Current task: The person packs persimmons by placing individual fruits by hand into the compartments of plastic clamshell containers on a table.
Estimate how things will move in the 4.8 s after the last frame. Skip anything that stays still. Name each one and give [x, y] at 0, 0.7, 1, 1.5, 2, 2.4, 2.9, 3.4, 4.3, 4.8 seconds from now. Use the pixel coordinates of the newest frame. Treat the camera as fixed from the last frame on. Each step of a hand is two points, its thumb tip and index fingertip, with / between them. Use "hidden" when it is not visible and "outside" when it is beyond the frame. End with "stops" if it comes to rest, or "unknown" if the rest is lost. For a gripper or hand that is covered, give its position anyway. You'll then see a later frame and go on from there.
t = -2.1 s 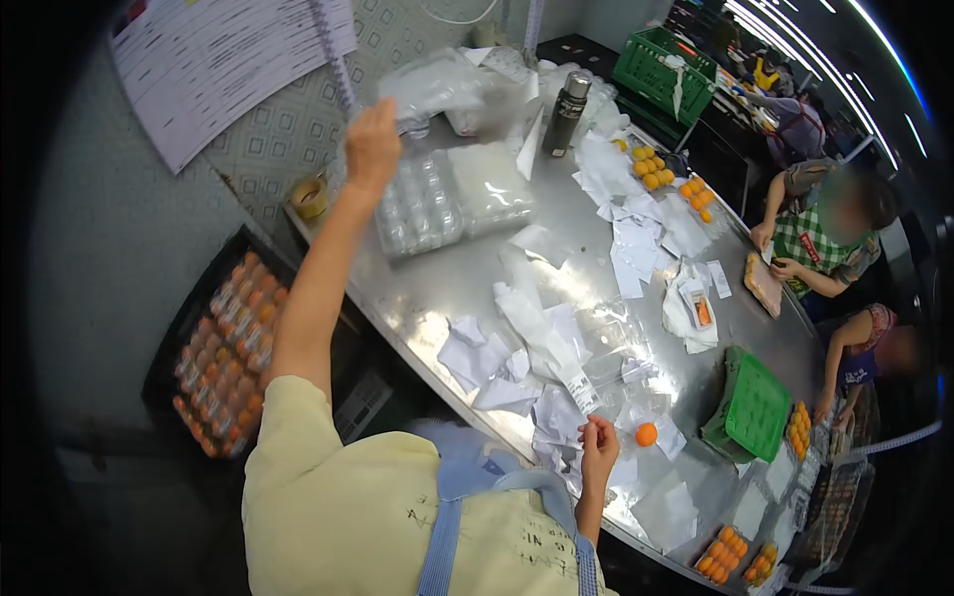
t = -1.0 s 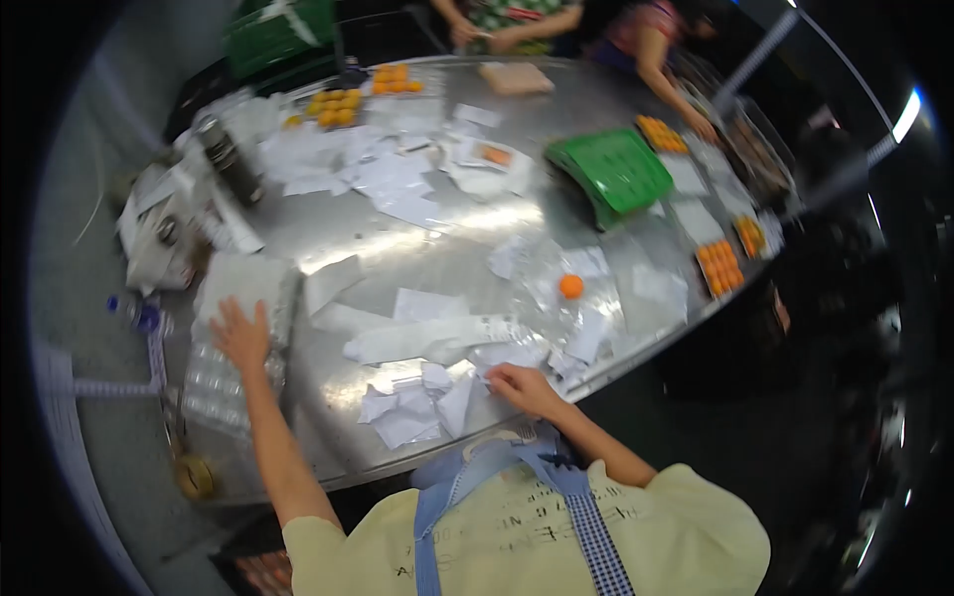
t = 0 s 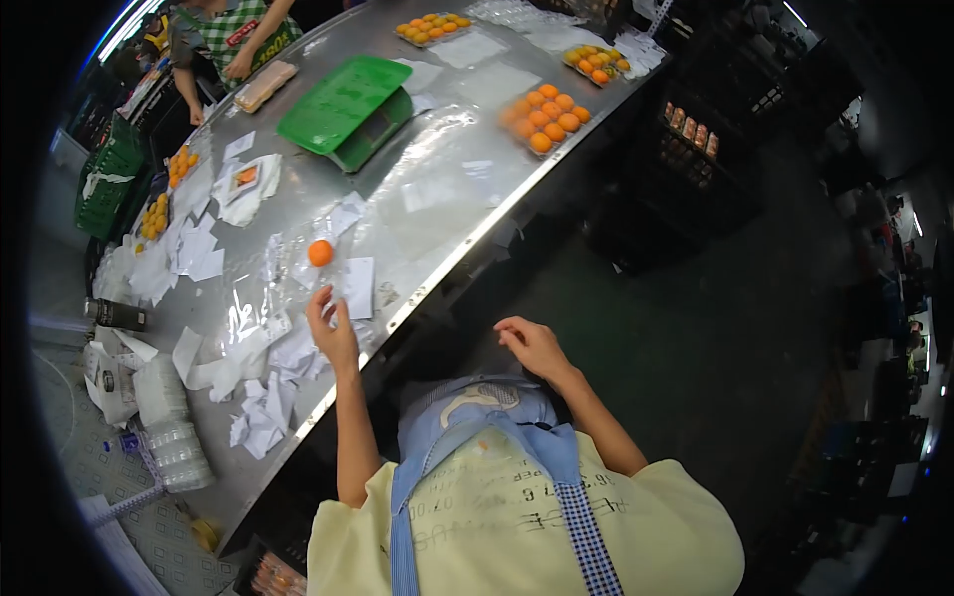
orange persimmon: [552, 110] [552, 110] [552, 110] [552, 110] [552, 110] [550, 110] [553, 97] [547, 94] [539, 97] [522, 105]
left hand: [341, 301]/[328, 287] [502, 172]/[495, 169] [516, 143]/[509, 144] [523, 145]/[520, 147] [527, 149]/[520, 151] [527, 149]/[520, 150] [565, 85]/[540, 70] [561, 92]/[540, 77] [548, 82]/[539, 80] [503, 92]/[520, 86]
right hand: [505, 334]/[500, 328] [606, 269]/[602, 265] [606, 187]/[602, 185] [581, 104]/[576, 104] [553, 108]/[549, 95] [554, 107]/[549, 95] [558, 83]/[548, 88] [546, 83]/[541, 85] stops

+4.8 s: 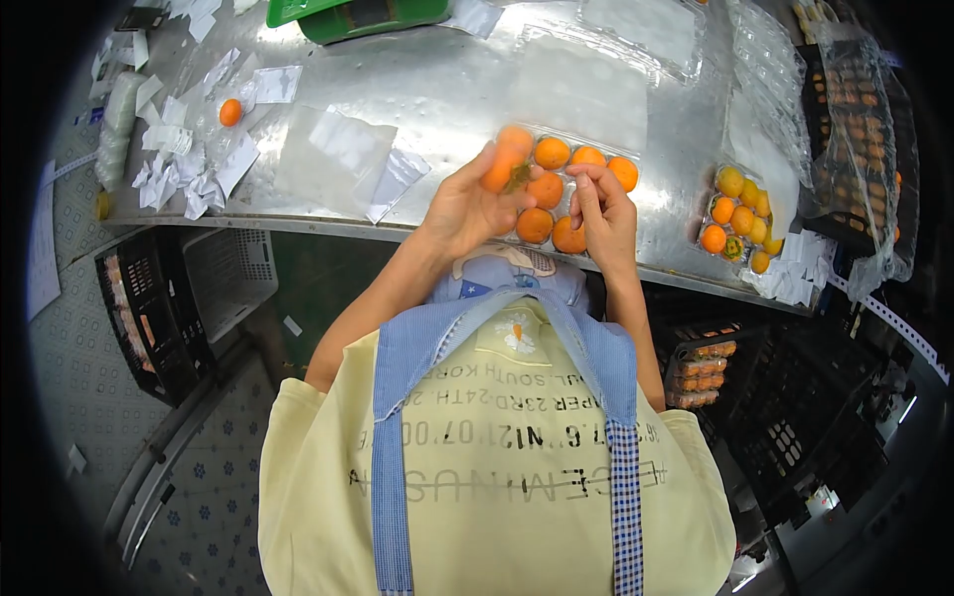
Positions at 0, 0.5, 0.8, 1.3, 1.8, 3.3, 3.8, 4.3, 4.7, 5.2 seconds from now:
orange persimmon: [504, 171] [514, 175] [515, 168] [463, 138] [352, 130] [213, 141] stops
left hand: [477, 136]/[530, 149] [535, 197]/[522, 143] [533, 193]/[510, 139] [479, 161]/[451, 113] [366, 144]/[327, 119] [218, 148]/[201, 135] [222, 148]/[207, 138] [216, 133]/[201, 128] [383, 132]/[386, 116] [482, 176]/[494, 168]

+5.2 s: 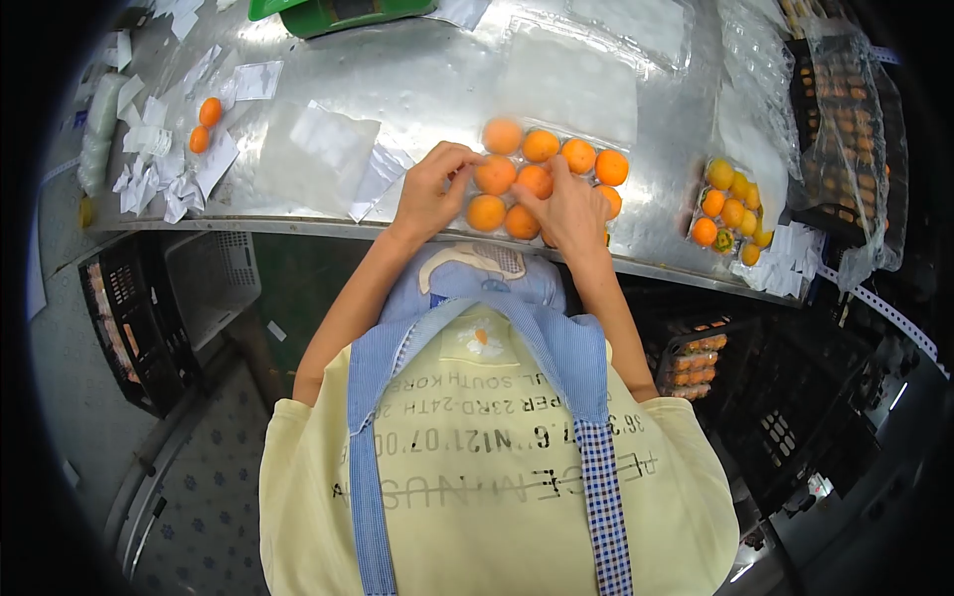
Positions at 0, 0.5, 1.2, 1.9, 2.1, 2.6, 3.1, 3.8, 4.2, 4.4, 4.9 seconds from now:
orange persimmon: [534, 182] [568, 177] [549, 185] [466, 155] [396, 144] [253, 161] [181, 174] [189, 166] [190, 167] [192, 168] [203, 175]
left hand: [469, 168]/[482, 160] [508, 176]/[514, 163] [560, 213]/[549, 165] [486, 182]/[457, 123] [381, 168]/[395, 113] [255, 179]/[240, 138] [188, 182]/[169, 169] [190, 180]/[180, 157] [194, 177]/[179, 159] [200, 180]/[181, 160] [176, 172]/[165, 173]
right hand: [517, 187]/[552, 167] [571, 200]/[586, 152] [562, 211]/[579, 155] [565, 185]/[567, 161] [532, 185]/[526, 168] [413, 182]/[403, 171] [374, 184]/[362, 174] [371, 180]/[364, 171] [377, 180]/[370, 170] [380, 181]/[376, 171] [388, 179]/[384, 169]

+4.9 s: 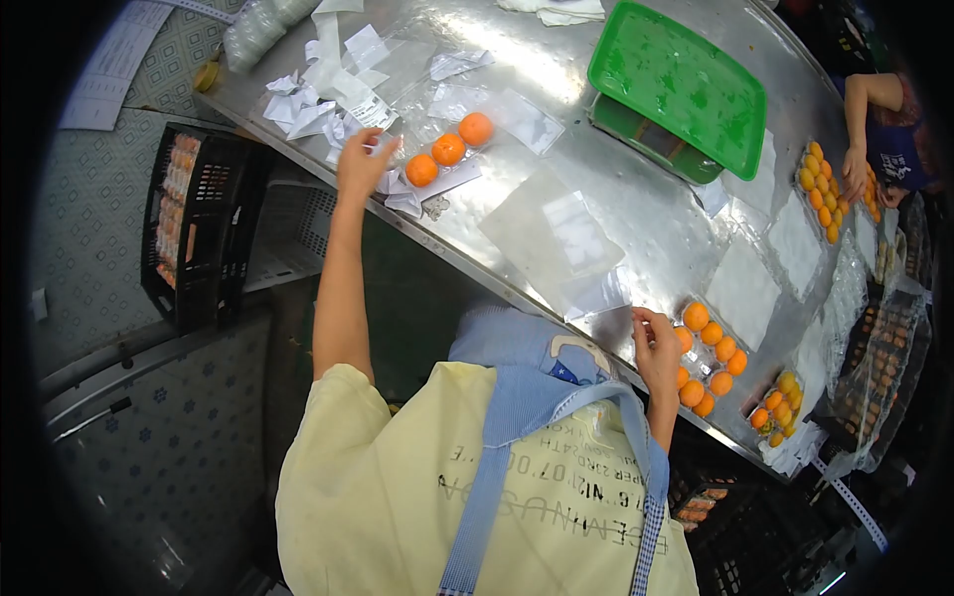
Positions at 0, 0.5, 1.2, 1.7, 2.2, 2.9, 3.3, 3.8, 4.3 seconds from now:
orange persimmon: [672, 378] [672, 378] [672, 378] [675, 378] [687, 372] [675, 361] [675, 357] [680, 367] [696, 359]
long white label strip: [352, 92] [346, 73] [366, 81] stops
left hand: [399, 145]/[375, 130] [347, 92]/[338, 98] [416, 71]/[405, 55] [565, 190]/[568, 171] [696, 386]/[711, 362] [690, 361]/[695, 351] [686, 359]/[695, 344] [677, 366]/[674, 349] [680, 360]/[679, 350]
right hand: [640, 324]/[638, 312] [644, 328]/[643, 318] [696, 373]/[703, 368] [672, 392]/[698, 376] [686, 384]/[722, 371] [703, 377]/[701, 368] [685, 380]/[702, 361] [678, 385]/[705, 367] [694, 375]/[716, 358]

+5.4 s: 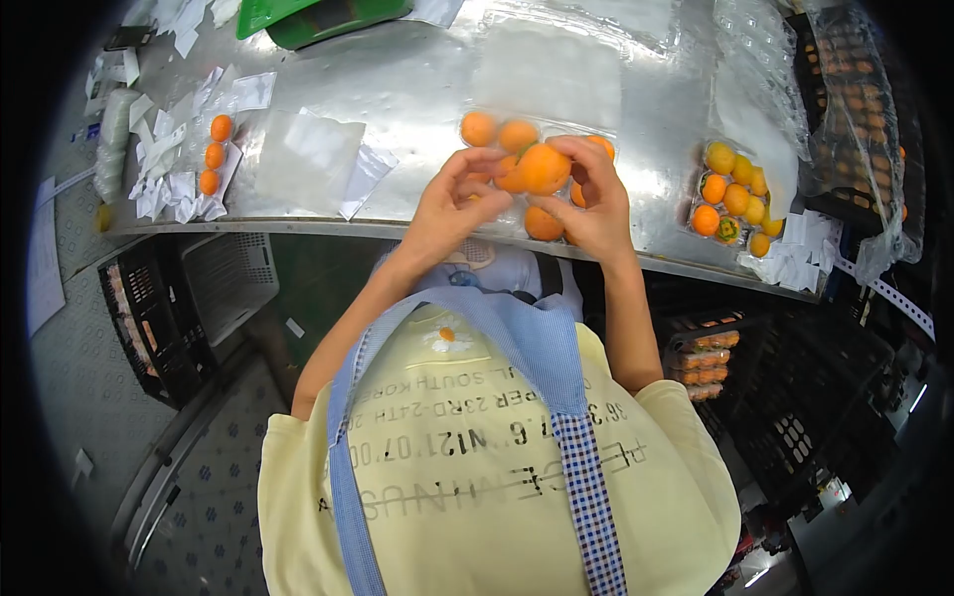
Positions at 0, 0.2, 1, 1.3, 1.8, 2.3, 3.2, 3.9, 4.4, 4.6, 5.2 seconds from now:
orange persimmon: [543, 168] [517, 186] [518, 199] [500, 180] [455, 180] [336, 181] [171, 178] [187, 177] stops
left hand: [504, 193]/[501, 160] [517, 221]/[510, 157] [515, 222]/[514, 173] [475, 172]/[506, 175] [422, 168]/[450, 158] [308, 174]/[344, 168] [176, 180]/[171, 173] [192, 178]/[185, 174] [179, 154]/[172, 144] [212, 137]/[205, 124] [339, 138]/[343, 127]
right hand: [536, 197]/[553, 143] [531, 207]/[530, 159] [535, 193]/[533, 188] [515, 199]/[532, 149] [455, 205]/[461, 150] [333, 210]/[345, 155] [287, 181]/[290, 160] [294, 177]/[297, 165] [406, 176]/[412, 162] [547, 200]/[556, 192] [583, 192]/[615, 184]

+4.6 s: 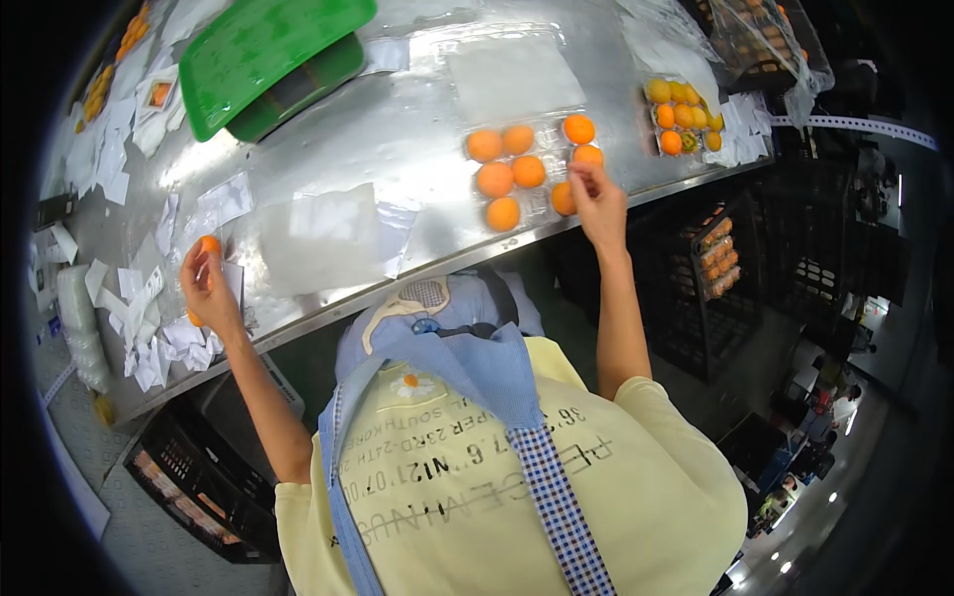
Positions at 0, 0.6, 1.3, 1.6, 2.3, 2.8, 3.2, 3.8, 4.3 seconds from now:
orange persimmon: [587, 158] [595, 155] [537, 181] [531, 186] [507, 197] [471, 192] [340, 210] [185, 288] [188, 283]
left hand: [213, 254]/[200, 244] [383, 192]/[384, 179] [509, 176]/[546, 170] [519, 189]/[528, 162] [523, 222]/[503, 166] [478, 212]/[457, 149] [355, 226]/[309, 195] [192, 290]/[173, 290] [196, 289]/[177, 281]
right hand: [573, 177]/[574, 169] [592, 160]/[610, 144] [559, 182]/[562, 156] [563, 160]/[553, 160] [558, 149]/[524, 138] [535, 137]/[496, 120] [510, 137]/[482, 136] [460, 149]/[447, 153] [451, 159]/[444, 161]

